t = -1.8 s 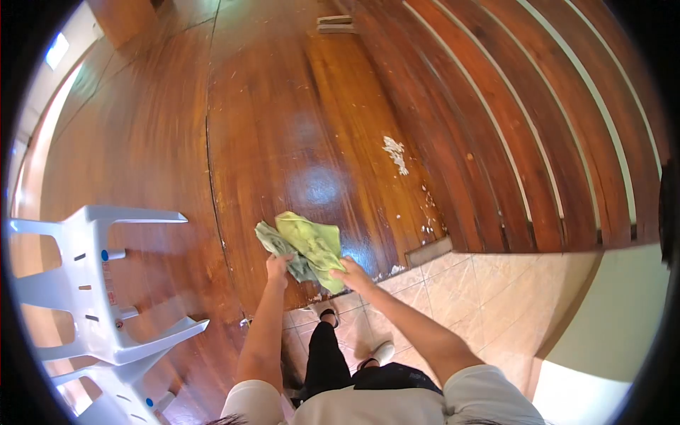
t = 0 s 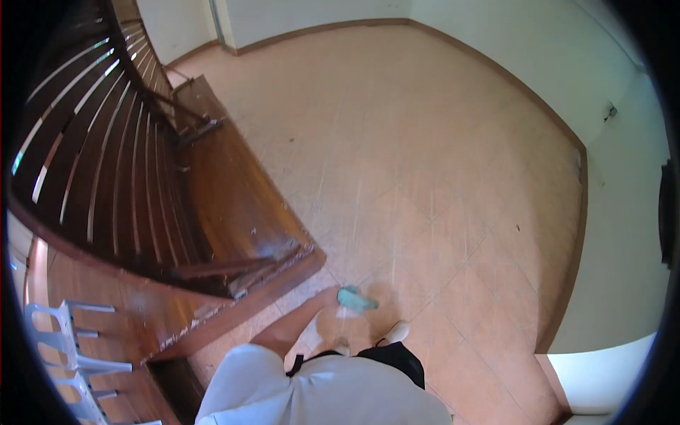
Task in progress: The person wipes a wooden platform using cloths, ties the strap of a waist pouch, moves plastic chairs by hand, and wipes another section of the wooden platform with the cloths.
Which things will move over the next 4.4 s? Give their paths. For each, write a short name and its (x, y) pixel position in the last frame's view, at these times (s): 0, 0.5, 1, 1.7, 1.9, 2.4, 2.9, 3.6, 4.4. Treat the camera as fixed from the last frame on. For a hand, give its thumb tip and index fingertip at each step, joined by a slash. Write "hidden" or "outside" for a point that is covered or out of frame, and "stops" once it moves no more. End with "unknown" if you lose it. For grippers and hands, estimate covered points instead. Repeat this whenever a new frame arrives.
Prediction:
lime green cloth: hidden hidden (454, 150) (412, 98) (379, 80) (320, 55) (282, 47) (246, 42) hidden
pale blue cloth: (357, 301) (304, 299) (300, 201) (302, 115) (282, 120) (277, 99) (245, 70) (216, 70) (180, 65)
left hand: (342, 302)/(346, 298) (311, 277)/(303, 281) (327, 223)/(322, 230) (295, 109)/(290, 118) (282, 116)/(278, 125) (274, 99)/(273, 106) (244, 70)/(242, 75) (213, 70)/(213, 74) (178, 64)/(180, 67)
right hand: (447, 386)/(444, 389) (482, 283)/(483, 290) (469, 157)/(469, 159) (416, 99)/(414, 103) (382, 85)/(386, 89) (328, 53)/(333, 56) (307, 48)/(311, 51) (249, 41)/(252, 42) (223, 50)/(226, 50)

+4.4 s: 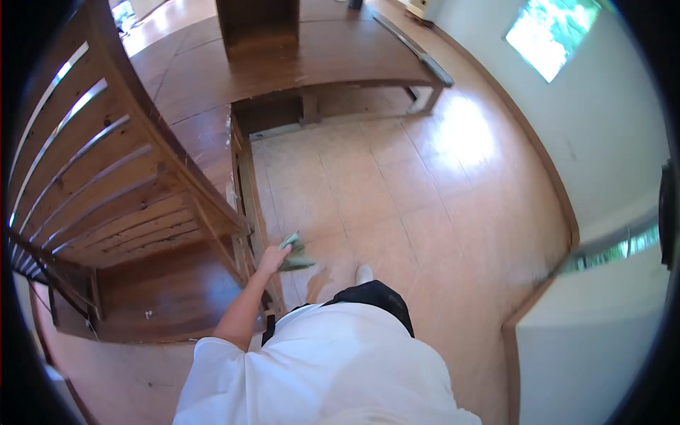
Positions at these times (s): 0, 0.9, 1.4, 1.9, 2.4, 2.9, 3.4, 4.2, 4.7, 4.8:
lime green cloth: hidden (367, 101) (256, 80) (188, 103) (191, 135) (215, 164) (204, 114) (188, 217) (161, 220) (154, 207)
pale blue cloth: (294, 253) (274, 174) (237, 136) (195, 148) (192, 186) (218, 189) (215, 136) (219, 206) (185, 232) (164, 231)
left hand: (292, 245)/(285, 252) (274, 163)/(271, 169) (236, 135)/(234, 138) (179, 157)/(176, 169) (190, 181)/(182, 188) (228, 168)/(220, 181) (212, 119)/(207, 123) (208, 219)/(217, 228) (160, 240)/(164, 251) (147, 224)/(144, 235)
right hand: (425, 371)/(426, 374) (382, 80)/(379, 83) (252, 69)/(249, 72) (171, 101)/(163, 102) (189, 138)/(183, 135) (225, 164)/(218, 169) (210, 116)/(207, 115) (201, 215)/(201, 225) (150, 232)/(143, 237) (142, 213)/(135, 214)

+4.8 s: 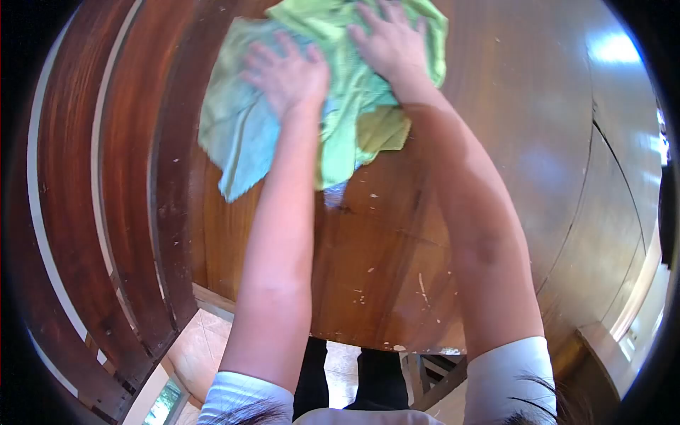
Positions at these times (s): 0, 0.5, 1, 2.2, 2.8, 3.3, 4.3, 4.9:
lime green cloth: (367, 80) (554, 240) (307, 178) (566, 208) (573, 104) (570, 86) (569, 82) (573, 77)
pale blue cloth: (253, 106) (488, 202) (216, 222) (506, 157) (524, 49) (506, 20) outside outside
left hand: (309, 44)/(273, 28) (525, 241)/(538, 213) (211, 183)/(204, 170) (532, 161)/(537, 131) (553, 69)/(552, 44) (526, 35)/(515, 9) outside (490, 25)/outside
right hand: (354, 29)/(366, 3) (557, 219)/(569, 214) (242, 188)/(249, 154) (566, 178)/(577, 164) (563, 73)/(569, 59) (561, 59)/(565, 47) (557, 59)/(564, 55) (566, 61)/(566, 50)

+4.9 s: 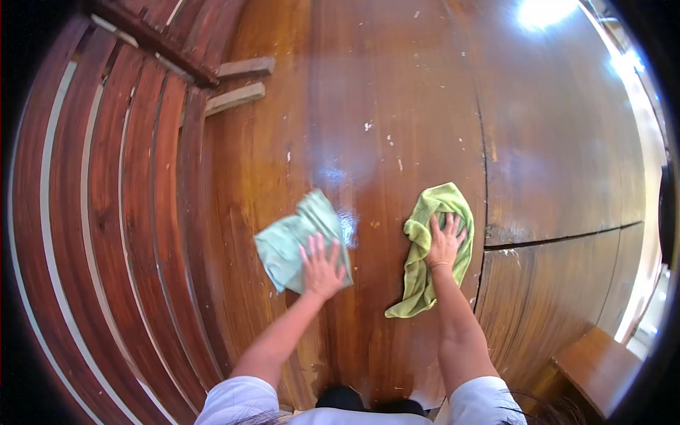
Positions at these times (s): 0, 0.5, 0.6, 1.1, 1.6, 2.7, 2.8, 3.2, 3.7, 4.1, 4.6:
lime green cloth: (436, 246) (438, 244) (442, 229) (450, 148) (441, 87) (314, 73) (305, 78) (294, 96) (235, 105) (247, 101) (253, 101)
pale blue cloth: (304, 244) (364, 203) (368, 191) (379, 147) (376, 142) (357, 185) (355, 189) (269, 173) stops
left hand: (342, 262)/(333, 235) (409, 206)/(407, 178) (414, 195)/(411, 166) (411, 146)/(407, 118) (413, 146)/(403, 119) (412, 161)/(400, 147) (407, 158)/(403, 150) (284, 161)/(272, 162) (278, 155)/(266, 159) (277, 156)/(265, 158) (279, 158)/(269, 164)
right hand: (430, 230)/(434, 212) (424, 231)/(431, 211) (430, 216)/(433, 197) (433, 129)/(433, 112) (428, 63)/(432, 52) (288, 78)/(287, 66) (278, 93)/(275, 80) (289, 92)/(279, 90) (208, 114)/(213, 107) (239, 100)/(249, 99) (250, 95)/(256, 98)

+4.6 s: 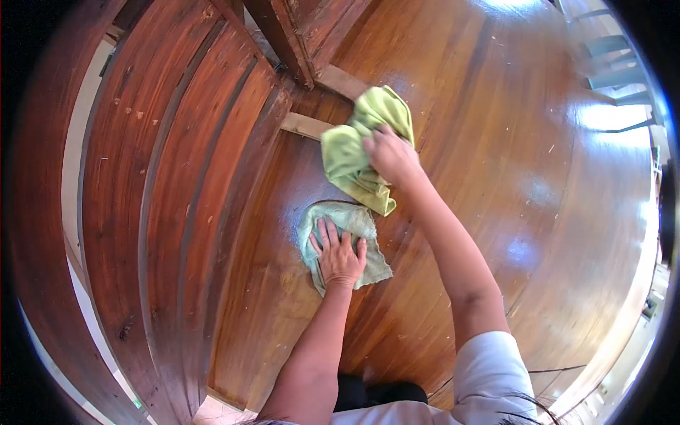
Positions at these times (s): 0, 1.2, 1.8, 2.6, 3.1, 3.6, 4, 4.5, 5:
lime green cloth: (367, 149) (447, 150) (322, 268) (505, 242) (530, 248) (538, 214) (486, 86) (477, 68) (569, 136)
pale blue cloth: (342, 244) (340, 246) (256, 302) (257, 296) (422, 195) (430, 164) (433, 161) (440, 155) (440, 154)
left hand: (362, 237)/(345, 231) (362, 235)/(346, 223) (243, 283)/(226, 285) (252, 275)/(232, 277) (452, 193)/(457, 166) (459, 153)/(451, 127) stops
right hand: (367, 141)/(371, 142) (434, 152)/(436, 139) (297, 273)/(276, 263) (512, 229)/(527, 213) (549, 229)/(563, 226) (551, 188)/(563, 185) (461, 58)/(477, 49) (459, 54)/(458, 41) (567, 122)/(575, 124)

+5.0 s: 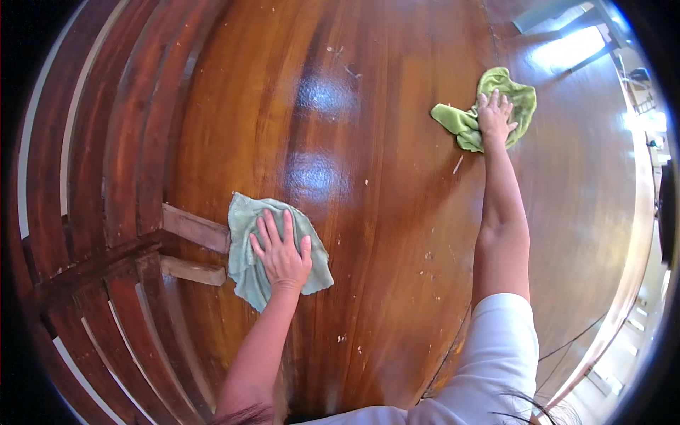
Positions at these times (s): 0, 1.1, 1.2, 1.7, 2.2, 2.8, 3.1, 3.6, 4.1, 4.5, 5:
lime green cloth: (491, 109) (426, 374) (426, 372) (279, 343) (372, 384) (468, 262) (478, 230) (469, 215) (471, 217) (483, 174) (501, 36)
pale blue cloth: (275, 250) (276, 265) (283, 294) (208, 352) (290, 387) (346, 270) (345, 253) (348, 160) (352, 129) (356, 120) (356, 117)
left hand: (305, 235)/(284, 208) (313, 248)/(292, 225) (330, 296)/(316, 273) (210, 351)/(196, 343) (320, 386)/(307, 373) (384, 247)/(366, 224) (380, 228)/(358, 206) (390, 138)/(370, 117) (384, 98)/(357, 81) (388, 95)/(361, 77) (388, 94)/(360, 74)
right hand: (482, 92)/(498, 87) (407, 381)/(423, 373) (417, 368)/(434, 361) (248, 369)/(249, 353) (371, 403)/(370, 390) (458, 243)/(473, 224) (467, 210)/(481, 193) (457, 201)/(469, 187) (458, 205)/(468, 189) (470, 156)/(479, 150) (487, 11)/(496, 6)

